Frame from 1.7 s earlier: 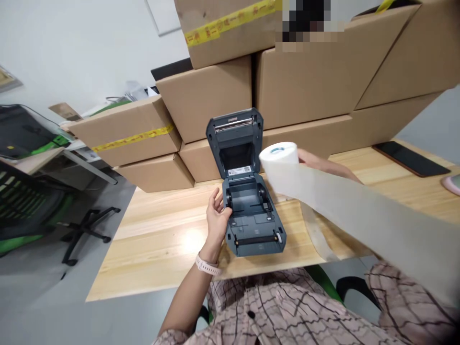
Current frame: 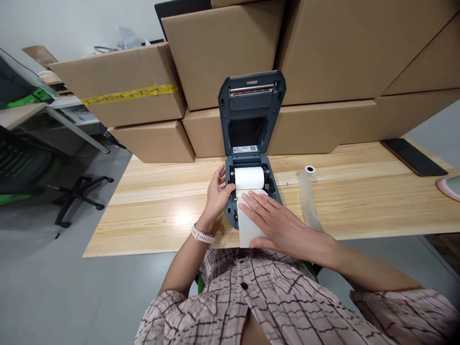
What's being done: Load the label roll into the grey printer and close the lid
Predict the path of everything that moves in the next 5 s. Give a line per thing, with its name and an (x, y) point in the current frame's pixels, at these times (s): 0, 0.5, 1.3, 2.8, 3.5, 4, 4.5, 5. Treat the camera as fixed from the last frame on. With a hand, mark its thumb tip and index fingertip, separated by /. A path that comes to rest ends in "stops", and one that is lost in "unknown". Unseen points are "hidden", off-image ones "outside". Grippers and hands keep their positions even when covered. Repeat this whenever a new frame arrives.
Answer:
grey label printer's hinged lid: (250, 112) (250, 112) (254, 120) (254, 185) (254, 185) (254, 185) (252, 119) (251, 114)
left hand: (235, 186)/(228, 164) (237, 187)/(230, 166) (248, 219)/(219, 192) (245, 232)/(239, 250) (217, 212)/(225, 218) (223, 209)/(225, 188) (231, 170)/(225, 153) (234, 187)/(228, 165)
right hand: (249, 246)/(237, 207) (245, 249)/(237, 211) (304, 88)/(267, 85) (275, 218)/(262, 200) (264, 218)/(262, 200) (294, 215)/(287, 180) (273, 110)/(283, 71) (262, 143)/(261, 112)

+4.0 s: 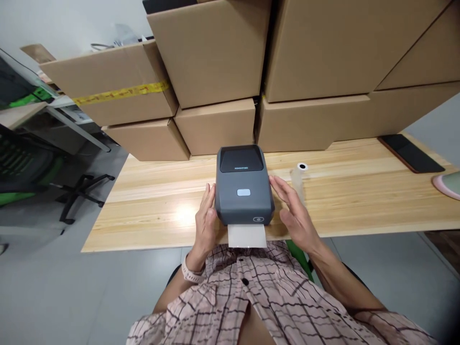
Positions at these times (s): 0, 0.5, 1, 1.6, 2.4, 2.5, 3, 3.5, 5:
grey label printer's hinged lid: (243, 181) (240, 116) (237, 111) stops
large white label roll: (240, 176) (240, 176) (240, 176) (240, 176) (302, 147) (301, 144) (278, 159) stops
small white paper roll: (301, 170) (301, 170) (301, 170) (301, 170) (301, 170) (301, 170) (301, 170) (297, 172) (240, 183)
left hand: (211, 207)/(215, 185) (221, 168)/(216, 150) (226, 184)/(221, 163) (224, 186)/(222, 163) (223, 187)/(225, 162) (223, 188)/(226, 162) (224, 187)/(226, 162) (223, 187)/(226, 163) (229, 184)/(223, 162)
right hand: (279, 212)/(275, 177) (257, 108)/(268, 67) (248, 141)/(244, 110) (242, 143)/(236, 137) (298, 163)/(283, 111) (296, 157)/(288, 112) (282, 163)/(276, 136) (296, 179)/(287, 172) (259, 224)/(234, 218)

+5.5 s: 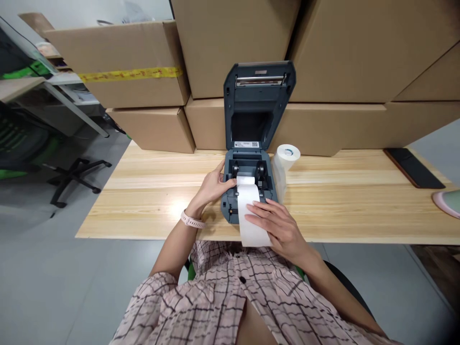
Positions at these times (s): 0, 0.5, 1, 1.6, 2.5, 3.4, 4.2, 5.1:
grey label printer's hinged lid: (257, 104) (257, 104) (254, 142) (251, 182) (251, 181) (256, 112) (256, 106) (256, 106)
small white paper roll: (245, 180) (245, 180) (245, 180) (245, 180) (245, 180) (245, 180) (247, 181) (313, 171)
left hand: (237, 180)/(231, 158) (234, 167)/(232, 158) (210, 153)/(219, 154) (240, 196)/(225, 168) (228, 241)/(236, 226) (233, 184)/(228, 169) (230, 181)/(231, 160) (230, 181)/(230, 159)
right hand: (266, 223)/(246, 218) (289, 215)/(280, 176) unknown

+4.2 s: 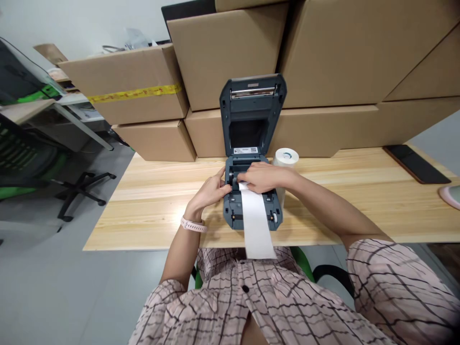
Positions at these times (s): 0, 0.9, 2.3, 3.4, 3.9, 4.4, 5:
grey label printer's hinged lid: (251, 115) (251, 115) (251, 115) (251, 115) (251, 115) (251, 115) (252, 184)
large white label roll: (285, 161) (285, 161) (248, 178) (247, 179) (247, 179) (247, 179) hidden
small white paper roll: (248, 186) (313, 173) hidden (315, 177) stops
right hand: (249, 185)/(241, 183) (312, 179)/(307, 171) (247, 194)/(241, 177) (253, 257)/(236, 210) (260, 270)/(236, 214) (314, 60)/(269, 86) (276, 216)/(260, 192)

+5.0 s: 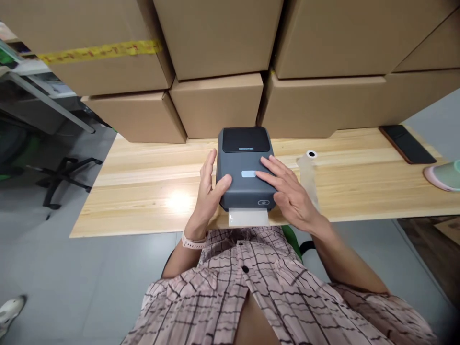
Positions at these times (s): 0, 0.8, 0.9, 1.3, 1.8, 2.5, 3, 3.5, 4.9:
grey label printer's hinged lid: (247, 165) (247, 168) (247, 168) (248, 166) (248, 166) (247, 168) (247, 168) (250, 156) (247, 84)
left hand: (231, 177)/(217, 150) (230, 213)/(228, 235) (242, 219)/(240, 239) (229, 212)/(227, 232) (228, 205)/(216, 177) (227, 206)/(214, 178) (217, 205)/(214, 180) (209, 196)/(213, 167) (223, 170)/(223, 153)
right hand: (271, 198)/(255, 174) (268, 196)/(255, 180) (268, 197)/(255, 180) (252, 197)/(246, 184) (281, 200)/(282, 172) (278, 196)/(278, 172) (279, 199)/(278, 173) (284, 197)/(285, 158) (288, 161)/(264, 104)

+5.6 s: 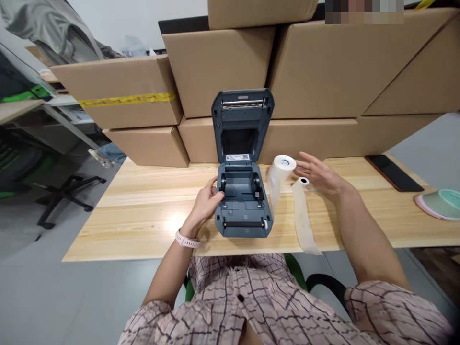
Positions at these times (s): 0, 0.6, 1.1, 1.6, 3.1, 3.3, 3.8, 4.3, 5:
grey label printer's hinged lid: (241, 126) (241, 126) (241, 126) (241, 126) (242, 123) (245, 136) (243, 194) stops
small white paper roll: (303, 184) (251, 186) (238, 193) (239, 190) (239, 190) (239, 190) hidden hidden hidden
left hand: (222, 194)/(222, 177) (223, 194)/(224, 177) (223, 194)/(223, 177) (225, 193)/(222, 177) (214, 178)/(222, 179) (207, 175)/(215, 173) (231, 208)/(216, 184) (213, 236)/(212, 219) (218, 256)/(224, 240)
right hand: (304, 167)/(297, 155) (249, 191)/(236, 172) (237, 198)/(223, 175) (255, 280)/(237, 223) (277, 95)/(269, 88) (282, 127)/(261, 112) (265, 216)/(251, 203) (268, 215)/(249, 201) (250, 221)/(244, 209)

